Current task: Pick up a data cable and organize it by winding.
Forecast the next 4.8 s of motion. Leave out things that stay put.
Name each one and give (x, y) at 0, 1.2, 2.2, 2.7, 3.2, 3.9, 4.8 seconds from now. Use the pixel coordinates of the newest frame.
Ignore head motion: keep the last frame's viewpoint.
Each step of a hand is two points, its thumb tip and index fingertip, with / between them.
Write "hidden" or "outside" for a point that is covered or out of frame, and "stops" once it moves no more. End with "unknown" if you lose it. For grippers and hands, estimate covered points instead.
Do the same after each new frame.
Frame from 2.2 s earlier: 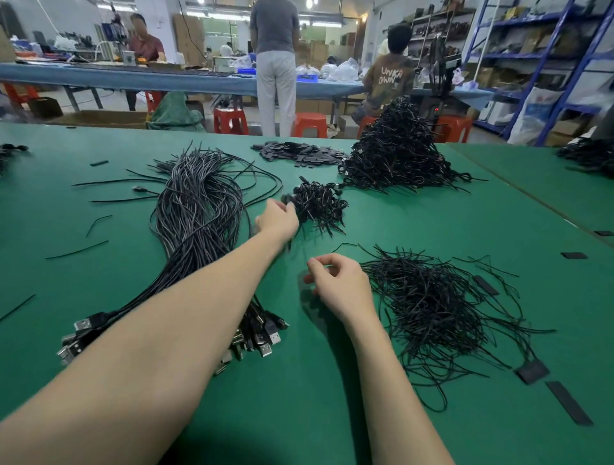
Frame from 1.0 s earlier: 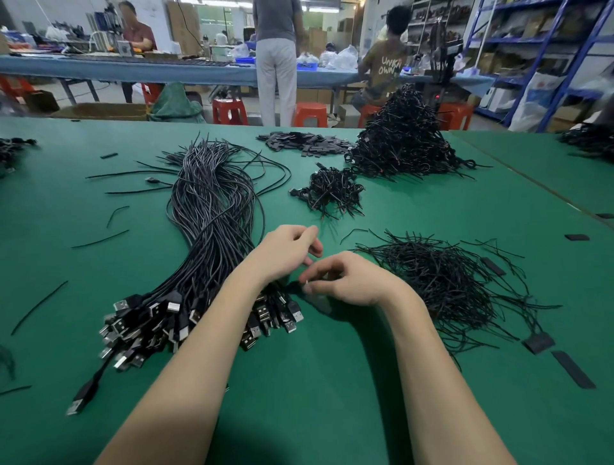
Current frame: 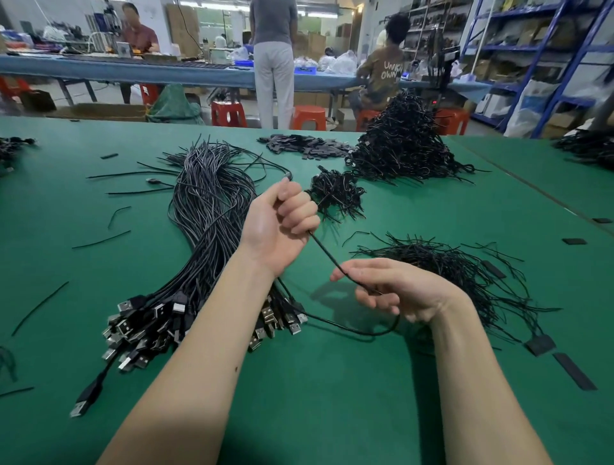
black USB cable: (336, 264) (371, 262) (332, 229) (324, 231) (316, 234) (348, 237) (358, 227)
left hand: (296, 180)/(284, 199) (337, 226)/(332, 259) (324, 211)/(344, 234) (308, 199)/(307, 211) (306, 194)/(323, 208) (337, 212)/(339, 237) (352, 225)/(352, 225)
right hand: (340, 273)/(330, 281) (347, 221)/(346, 225) (352, 230)/(349, 218) (345, 224)/(340, 223) (318, 262)/(323, 271) (351, 229)/(351, 226) (353, 219)/(355, 224)

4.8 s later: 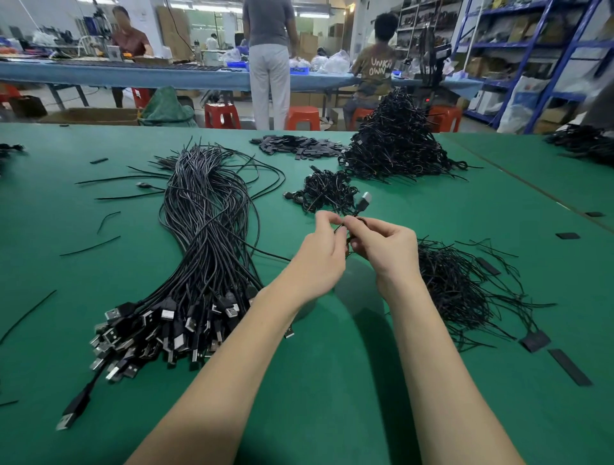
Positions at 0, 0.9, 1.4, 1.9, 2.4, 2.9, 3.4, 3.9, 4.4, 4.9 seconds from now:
black USB cable: (349, 228) (333, 233) (331, 235) (330, 235) (330, 233) (328, 242) (320, 225) (350, 253) (317, 244) (319, 242)
black twist tie: hidden hidden (356, 255) (360, 246) (361, 220) (329, 219) (324, 231) (350, 251) (331, 236) (335, 236)
left hand: (343, 226)/(344, 226) (319, 232)/(319, 239) (316, 233)/(316, 240) (315, 232)/(315, 240) (313, 234)/(314, 239) (321, 228)/(320, 237) (306, 223)/(307, 232) (343, 245)/(334, 254) (327, 237)/(326, 238) (334, 239)/(335, 238)
right hand: (344, 220)/(346, 225) (352, 263)/(350, 263) (353, 260)/(359, 260) (363, 248)/(362, 253) (367, 215)/(364, 212) (330, 227)/(331, 224) (329, 228)/(330, 228) (351, 254)/(352, 247) (335, 240)/(334, 244) (337, 230)/(338, 237)

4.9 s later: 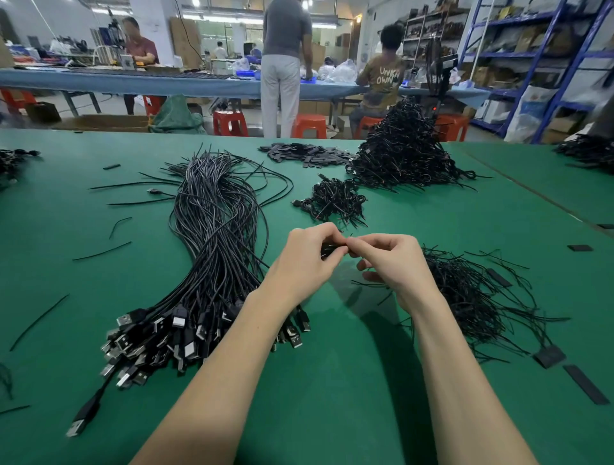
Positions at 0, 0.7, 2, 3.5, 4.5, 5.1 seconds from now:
black USB cable: (329, 250) (330, 251) (330, 236) (330, 238) (327, 242) (322, 244)
black twist tie: (345, 244) (340, 237) (339, 225) (341, 231) (339, 236) (333, 239)
left hand: (344, 247)/(345, 246) (338, 237)/(342, 243) (335, 227)/(328, 222) (337, 227)/(325, 223) (332, 231)/(319, 230) (329, 232)/(316, 232)
right hand: (347, 238)/(348, 246) (343, 237)/(345, 241) (351, 232)/(345, 214) (348, 242)/(344, 224) (342, 246)/(345, 232) (339, 243)/(341, 247)

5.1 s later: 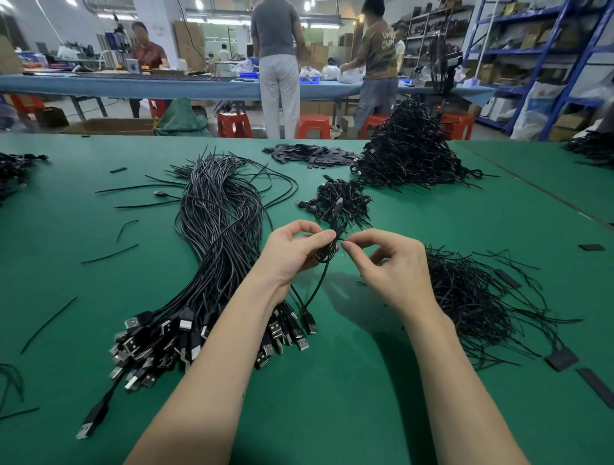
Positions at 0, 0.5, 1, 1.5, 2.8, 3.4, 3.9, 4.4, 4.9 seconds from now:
black USB cable: (328, 245) (321, 236) (309, 189) (324, 195) hidden hidden hidden hidden hidden
black twist tie: (339, 241) (331, 231) hidden hidden hidden hidden hidden hidden hidden
black USB cable: hidden hidden hidden hidden (348, 227) (363, 273) (390, 254) (306, 258) (313, 239)
left hand: (335, 233)/(322, 233) (321, 226)/(311, 226) (311, 196)/(306, 190) (320, 197)/(323, 195) (342, 230)/(333, 256) (271, 212)/(259, 223) (331, 232)/(354, 253) (299, 207)/(322, 217) (299, 208)/(333, 216)
right hand: (345, 244)/(347, 248) (340, 240)/(332, 248) (352, 242)/(345, 246) (347, 242)/(342, 244) (377, 207)/(349, 221) (357, 264)/(329, 254) (366, 222)/(358, 223) (358, 253)/(356, 252) (329, 266)/(324, 267)

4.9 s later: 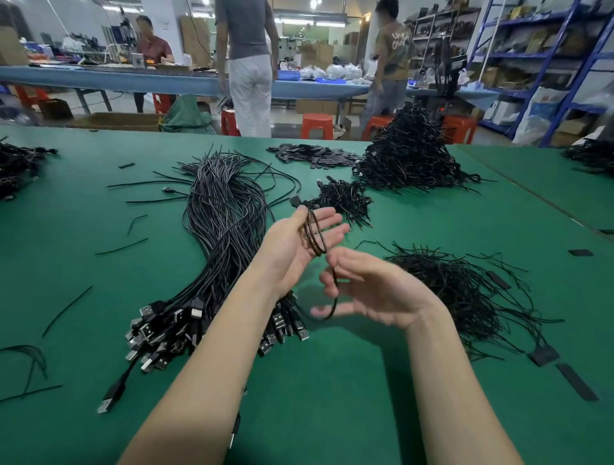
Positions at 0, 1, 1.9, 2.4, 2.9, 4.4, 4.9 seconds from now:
black USB cable: (316, 238) (315, 239) (335, 251) (341, 239) (351, 245) (330, 236) (338, 236)
black twist tie: hidden hidden hidden hidden hidden (370, 252) (337, 243)
left hand: (303, 208)/(335, 216) (306, 211)/(338, 222) (322, 220)/(320, 240) (332, 232)/(333, 242) (347, 250)/(351, 247) (314, 243)/(315, 242) (326, 236)/(326, 240)
right hand: (330, 263)/(325, 264) (323, 265)/(318, 259) (342, 239)/(330, 237) (350, 235)/(343, 228) (347, 228)/(346, 238) (363, 265)/(360, 262) (338, 246)/(338, 247)

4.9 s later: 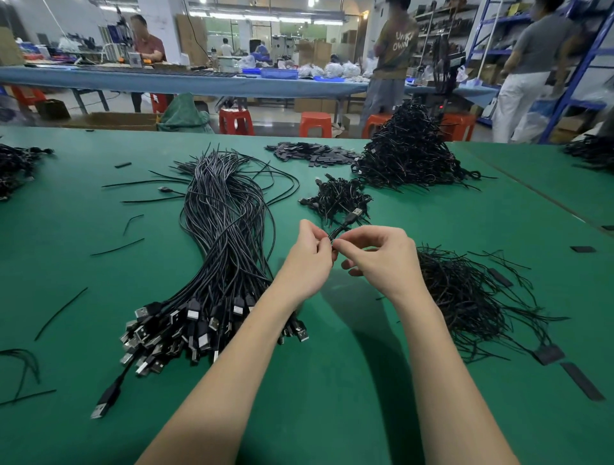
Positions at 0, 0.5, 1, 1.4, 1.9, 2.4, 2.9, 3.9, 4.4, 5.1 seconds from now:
black USB cable: (337, 235) (332, 236) (343, 237) (352, 279) (340, 257) (340, 250) (330, 250) (330, 235) (322, 241) (319, 242)
black twist tie: (336, 242) (333, 242) (342, 254) (352, 258) (345, 248) (347, 243) (336, 239) (339, 237) (330, 238) (329, 243)
left hand: (325, 234)/(325, 238) (319, 226)/(316, 236) (330, 229)/(325, 239) (349, 272)/(337, 275) (341, 255)/(342, 254) (343, 253)/(341, 242) (330, 239)/(325, 238) (333, 234)/(321, 229) (325, 233)/(313, 233) (324, 236)/(312, 237)
right hand: (337, 244)/(337, 245) (339, 246)/(336, 242) (341, 261)/(347, 253) (349, 263)/(362, 245) (344, 252)/(352, 248) (344, 243)/(352, 253) (337, 239)/(340, 245) (336, 241)/(342, 243) (332, 244)/(335, 238) (331, 250)/(335, 246)

